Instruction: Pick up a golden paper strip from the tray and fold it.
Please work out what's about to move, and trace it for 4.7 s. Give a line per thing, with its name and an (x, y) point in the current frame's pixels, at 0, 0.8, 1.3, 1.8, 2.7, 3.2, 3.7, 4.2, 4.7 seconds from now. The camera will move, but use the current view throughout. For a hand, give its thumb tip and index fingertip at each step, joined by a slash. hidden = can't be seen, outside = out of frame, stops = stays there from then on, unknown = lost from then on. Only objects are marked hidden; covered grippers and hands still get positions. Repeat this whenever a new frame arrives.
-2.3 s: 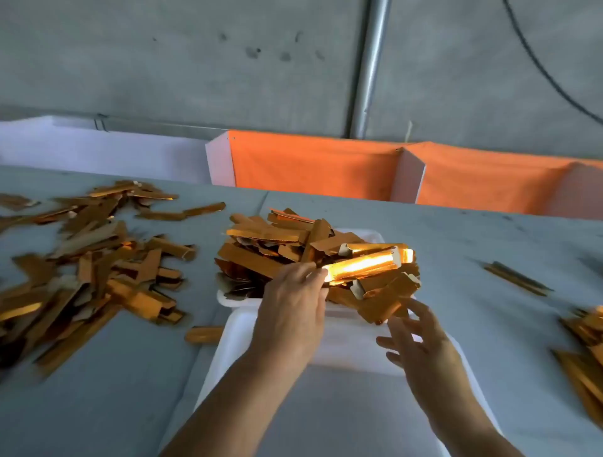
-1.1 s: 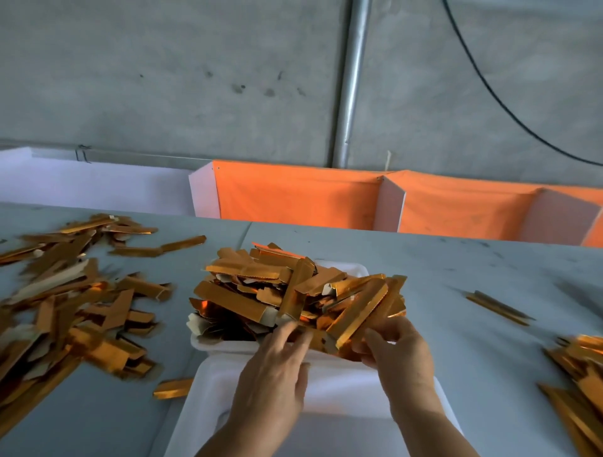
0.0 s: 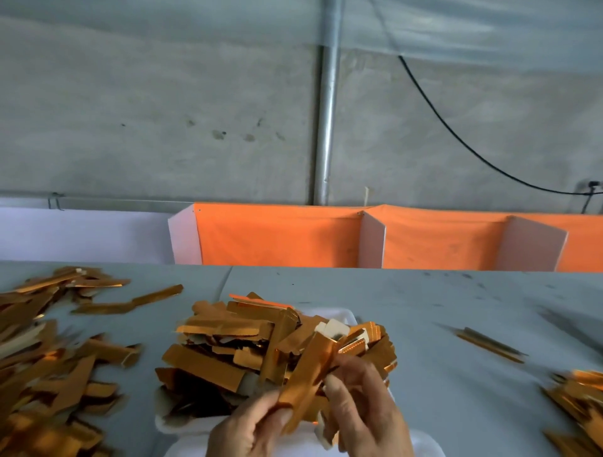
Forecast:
golden paper strip: (307, 375) (321, 379) (321, 425) (332, 420) (327, 413) (333, 412) (335, 411) (340, 414) (342, 425)
left hand: (304, 427)/(306, 396) (319, 380)/(317, 333) (313, 408)/(328, 381) (345, 443)/(349, 393) (326, 419)/(342, 372) (351, 434)/(348, 360) (345, 434)/(348, 362) (346, 425)/(348, 361) (346, 443)/(355, 372)
right hand: (319, 390)/(324, 369) (348, 378)/(333, 365) (359, 395)/(347, 382) (358, 385)/(345, 384) (352, 401)/(338, 404) (343, 400)/(334, 403) (369, 397)/(346, 375) (373, 382)/(360, 396) (359, 410)/(355, 415)

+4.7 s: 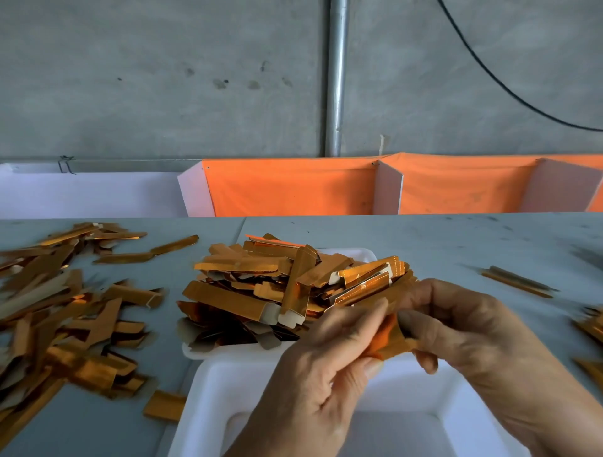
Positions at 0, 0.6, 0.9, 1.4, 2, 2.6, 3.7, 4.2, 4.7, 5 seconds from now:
golden paper strip: (375, 341) (359, 333) (366, 334) (366, 340) (355, 342) (335, 345) (343, 335) (312, 309) (348, 328) (357, 342)
left hand: (381, 356)/(390, 288) (360, 342)/(378, 285) (370, 349)/(383, 285) (363, 352)/(381, 290) (369, 361)/(386, 296) (365, 354)/(383, 317) (371, 355)/(364, 277) (335, 309)/(326, 258) (338, 328)/(361, 298) (364, 339)/(380, 292)
right hand: (396, 325)/(391, 330) (395, 337)/(391, 326) (398, 326)/(394, 325) (412, 308)/(379, 314) (396, 337)/(384, 325) (371, 336)/(384, 328) (415, 310)/(348, 336) (326, 387)/(352, 361) (362, 316)/(356, 307) (361, 332)/(367, 328)

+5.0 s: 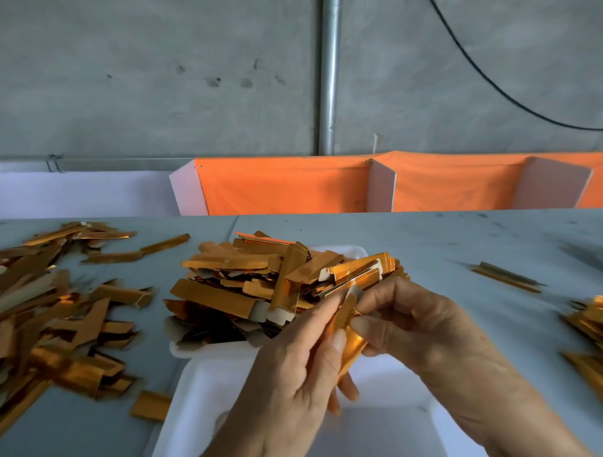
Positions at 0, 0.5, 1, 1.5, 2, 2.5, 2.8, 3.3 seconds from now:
golden paper strip: (343, 337) (336, 332) (338, 341) (337, 349) (330, 343) stops
left hand: (350, 334)/(366, 286) (364, 348)/(361, 293) (359, 357)/(375, 301) (358, 363)/(371, 299) (353, 361)/(364, 305) (349, 355)/(364, 293) (359, 370)/(362, 299) (354, 365)/(355, 319)
right hand: (347, 327)/(353, 323) (377, 306)/(358, 296) (379, 302)/(376, 322) (368, 340)/(356, 332) (372, 315)/(378, 330) (377, 329)/(371, 340) (371, 338)/(380, 332) (395, 322)/(361, 317)

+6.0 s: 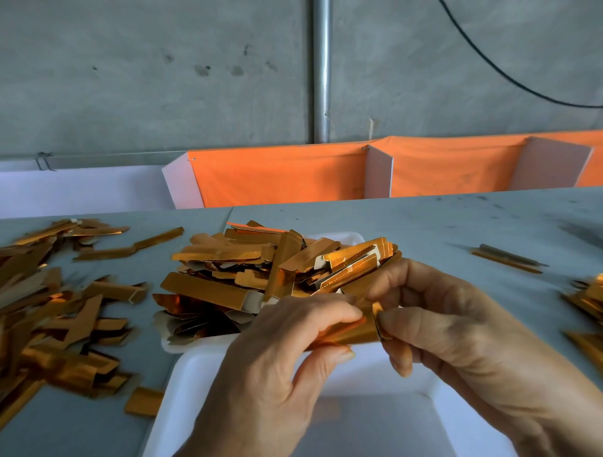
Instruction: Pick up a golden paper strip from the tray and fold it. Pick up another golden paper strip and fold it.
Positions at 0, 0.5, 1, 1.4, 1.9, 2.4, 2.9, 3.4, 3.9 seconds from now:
golden paper strip: hidden hidden hidden hidden (327, 326) (312, 424) (317, 445) stops
golden paper strip: hidden hidden hidden hidden hidden (345, 308) (345, 308) (343, 315) (278, 329)
right hand: (384, 334)/(372, 315) (387, 315)/(368, 306) (387, 310)/(352, 298) (387, 311)/(368, 315) (358, 285)/(360, 323) (368, 272)/(349, 264) (330, 274)/(321, 266) (355, 307)/(335, 300) (334, 319)/(287, 330)

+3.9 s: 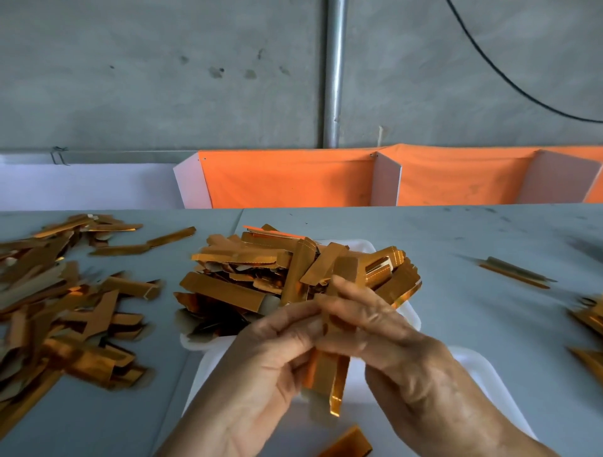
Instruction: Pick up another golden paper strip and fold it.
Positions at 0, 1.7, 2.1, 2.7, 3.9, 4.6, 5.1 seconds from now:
golden paper strip: (336, 335) (368, 335) (368, 313) (393, 313) (358, 319) (362, 341) (357, 344)
left hand: (323, 330)/(337, 305) (380, 351)/(392, 332) (376, 350)/(362, 273) (368, 345)/(382, 284) (373, 335)/(374, 302) (372, 356)/(378, 327) (368, 354)/(375, 324)
right hand: (355, 326)/(309, 334) (390, 317)/(377, 315) (408, 292)/(384, 286) (415, 295)/(405, 301) (402, 320)/(391, 313) (395, 334)/(403, 335) (406, 340)/(399, 328)

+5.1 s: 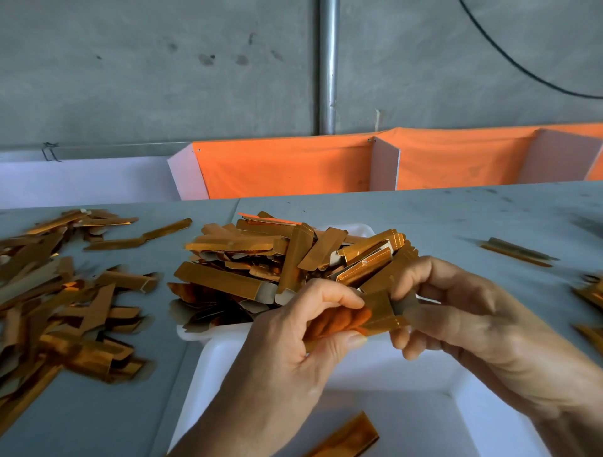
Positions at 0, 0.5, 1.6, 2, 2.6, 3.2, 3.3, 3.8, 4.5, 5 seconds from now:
golden paper strip: (351, 320) (354, 321) (357, 327) (354, 327) (350, 320) (351, 324) (352, 322) (347, 312) (345, 301) (351, 310)
left hand: (369, 336)/(375, 305) (372, 341)/(373, 308) (375, 343)/(379, 318) (364, 342)/(383, 310) (363, 336)/(380, 299) (370, 340)/(383, 298) (373, 338)/(385, 296) (349, 330)/(373, 261) (346, 310)/(365, 270) (351, 314)/(355, 253)
right hand: (408, 321)/(401, 309) (417, 299)/(394, 307) (396, 322)/(394, 316) (381, 323)/(394, 311) (420, 241)/(361, 259) (408, 308)/(383, 298) (406, 308)/(382, 300) (401, 329)/(372, 317) (367, 294)/(362, 277) (355, 307)/(364, 303)

